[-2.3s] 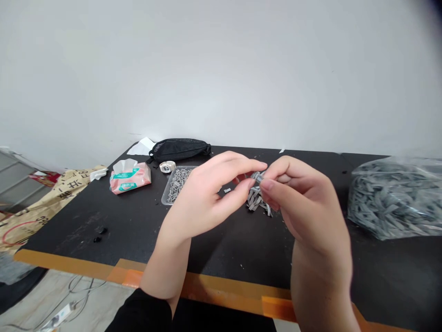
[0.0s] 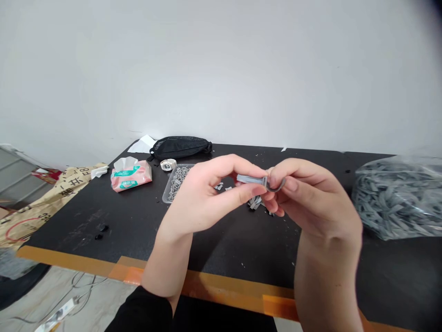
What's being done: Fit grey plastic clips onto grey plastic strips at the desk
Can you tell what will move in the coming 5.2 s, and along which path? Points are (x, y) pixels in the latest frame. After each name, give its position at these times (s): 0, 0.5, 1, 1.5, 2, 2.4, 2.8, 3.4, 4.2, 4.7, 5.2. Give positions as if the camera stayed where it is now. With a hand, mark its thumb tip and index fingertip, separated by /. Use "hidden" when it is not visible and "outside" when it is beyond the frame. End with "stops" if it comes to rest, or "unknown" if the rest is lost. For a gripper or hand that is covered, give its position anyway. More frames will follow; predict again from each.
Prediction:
grey flexible strip: (262, 182) (258, 180) (256, 178) (258, 178) (262, 181) (290, 179) (288, 175) (287, 175) (264, 172) (269, 187) (264, 185)
small grey plastic clip: (266, 182) (268, 181) (266, 179) (267, 180) (256, 176) (252, 169) (258, 175) (263, 175) (257, 172) (264, 183) (274, 187)
left hand: (264, 186)/(272, 180) (265, 186)/(279, 183) (266, 183)/(273, 178) (264, 185)/(273, 181) (255, 179)/(263, 174) (252, 174)/(259, 167) (255, 176)/(265, 169) (256, 178)/(265, 173) (253, 176)/(264, 168) (267, 189)/(268, 179) (273, 193)/(277, 189)
right hand: (280, 181)/(273, 188) (267, 180)/(270, 182) (269, 179)/(270, 183) (271, 186)/(272, 185) (261, 187)/(259, 184) (278, 184)/(280, 175) (269, 174)/(271, 175) (263, 172)/(267, 172) (293, 169)/(281, 162) (292, 184)/(282, 186) (278, 182)/(282, 188)

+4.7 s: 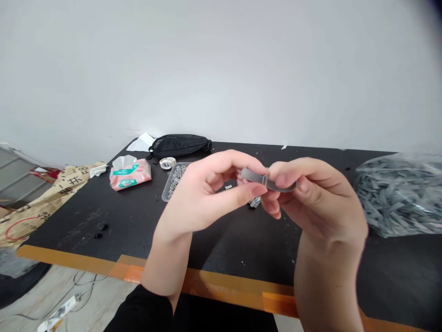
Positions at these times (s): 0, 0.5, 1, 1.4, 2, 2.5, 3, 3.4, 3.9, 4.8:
grey flexible strip: (271, 185) (265, 183) (268, 189) (267, 187) (260, 185) (261, 178) (261, 179) (252, 152) (262, 152) (252, 172)
small grey plastic clip: (265, 181) (276, 185) (280, 191) (280, 188) (269, 187) (262, 187) (262, 188) (262, 163) (271, 164) (263, 181)
left hand: (268, 187)/(269, 177) (274, 192)/(279, 188) (280, 195)/(286, 189) (275, 195)/(289, 188) (269, 193)/(270, 190) (266, 191)/(263, 192) (266, 196)/(265, 195) (265, 165)/(270, 161) (273, 171)/(270, 159) (264, 192)/(266, 182)
right hand: (294, 182)/(284, 184) (280, 180)/(284, 187) (281, 183)/(282, 194) (288, 182)/(291, 185) (265, 193)/(248, 178) (264, 180)/(264, 178) (263, 176)/(263, 162) (258, 178)/(255, 157) (261, 169)/(249, 171) (257, 183)/(254, 191)

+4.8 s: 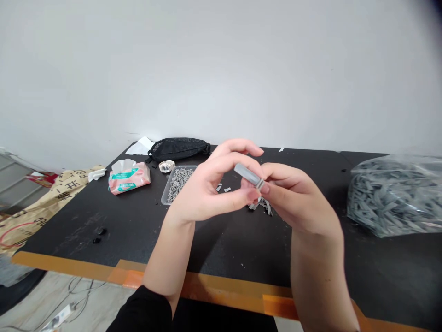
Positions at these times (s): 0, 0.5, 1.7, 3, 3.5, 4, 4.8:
grey flexible strip: (250, 175) (245, 182) (307, 197) (268, 185) (257, 188) (251, 183) (276, 197)
small grey plastic clip: (260, 184) hidden (248, 189) (264, 185) (263, 190) (263, 187) (269, 188)
left hand: (261, 194)/(263, 185) (251, 185)/(246, 182) (254, 205)/(254, 189) (267, 201)/(270, 183) (265, 204)/(268, 191) (264, 198)/(269, 187) (276, 199)/(278, 186)
right hand: (255, 186)/(252, 194) (248, 188)/(241, 178) (318, 193)/(345, 191) (265, 183)/(283, 179) (262, 190)/(274, 171) (264, 189)/(264, 176) (296, 193)/(285, 198)

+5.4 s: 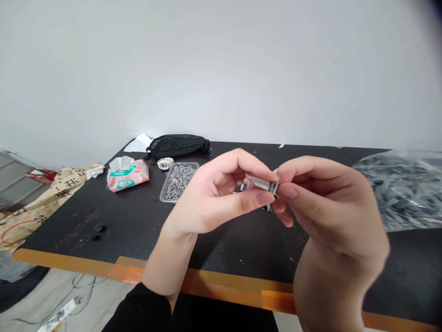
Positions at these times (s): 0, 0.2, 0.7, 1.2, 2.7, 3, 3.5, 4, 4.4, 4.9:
grey flexible strip: (264, 184) (263, 184) (259, 180) (255, 180) (260, 173) (261, 173) (261, 178) (275, 166) (279, 178) (260, 167)
small grey plastic clip: (274, 187) (273, 187) (268, 182) (266, 177) (262, 175) (263, 175) (259, 183) (269, 178) (277, 175) (259, 167)
left hand: (272, 202)/(283, 186) (273, 202)/(278, 186) (277, 192)/(278, 183) (270, 191)/(271, 175) (266, 178)/(274, 170) (263, 185)/(270, 173) (263, 174)/(276, 180) (278, 176)/(283, 181) (263, 178)/(273, 184) (251, 172)/(263, 175)
right hand: (274, 188)/(280, 186) (276, 190)/(282, 188) (278, 189)/(281, 177) (267, 176)/(270, 173) (279, 177)/(278, 173) (268, 176)/(277, 161) (263, 177)/(277, 168) (276, 169)/(290, 167) (274, 170)/(287, 169) (258, 165)/(263, 157)

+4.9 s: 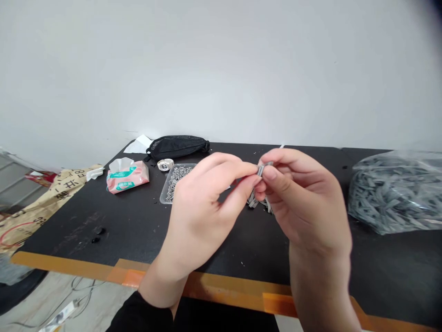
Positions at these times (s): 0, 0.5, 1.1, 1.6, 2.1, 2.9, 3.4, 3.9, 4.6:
grey flexible strip: (262, 170) (267, 167) (273, 181) (260, 164) (260, 189) (273, 193) (282, 190) (295, 176) (258, 159)
small grey plastic clip: (261, 170) (267, 167) (273, 181) (260, 164) (265, 189) (271, 195) (273, 197) (285, 178) (258, 157)
left hand: (253, 174)/(265, 177) (261, 175)/(275, 177) (265, 182)/(271, 207) (260, 169)/(253, 177) (258, 186)/(277, 183) (278, 206)/(280, 198) (278, 205)/(293, 196) (292, 191)/(305, 179) (258, 161)/(265, 168)
right hand: (260, 168)/(264, 159) (264, 164)/(272, 161) (263, 179)/(263, 181) (258, 162)/(255, 173) (269, 183)/(271, 192) (265, 186)/(253, 179) (273, 197)/(279, 188) (276, 183)/(294, 177) (262, 171)/(267, 164)

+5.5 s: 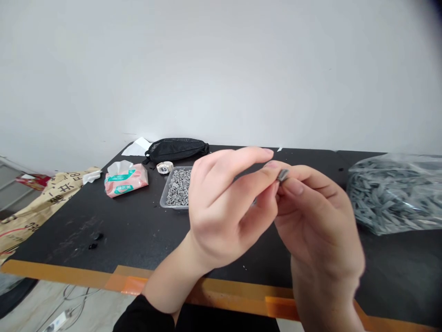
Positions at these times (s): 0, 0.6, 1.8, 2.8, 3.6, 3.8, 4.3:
grey flexible strip: (282, 176) (290, 183) (294, 192) (275, 197) (270, 211) (272, 203) (278, 200)
small grey plastic clip: (282, 175) (291, 183) (294, 192) (275, 197) (270, 211) (272, 203) (278, 200)
left hand: (267, 181)/(287, 176) (271, 186)/(295, 180) (275, 197)/(293, 195) (263, 194)/(269, 194) (260, 203)/(262, 216) (261, 198)/(266, 207) (264, 197)/(280, 200)
right hand: (272, 184)/(287, 182) (275, 188)/(302, 188) (281, 193)/(304, 178) (274, 204)/(288, 189) (271, 211)/(276, 227) (269, 199)/(273, 217) (279, 190)/(275, 208)

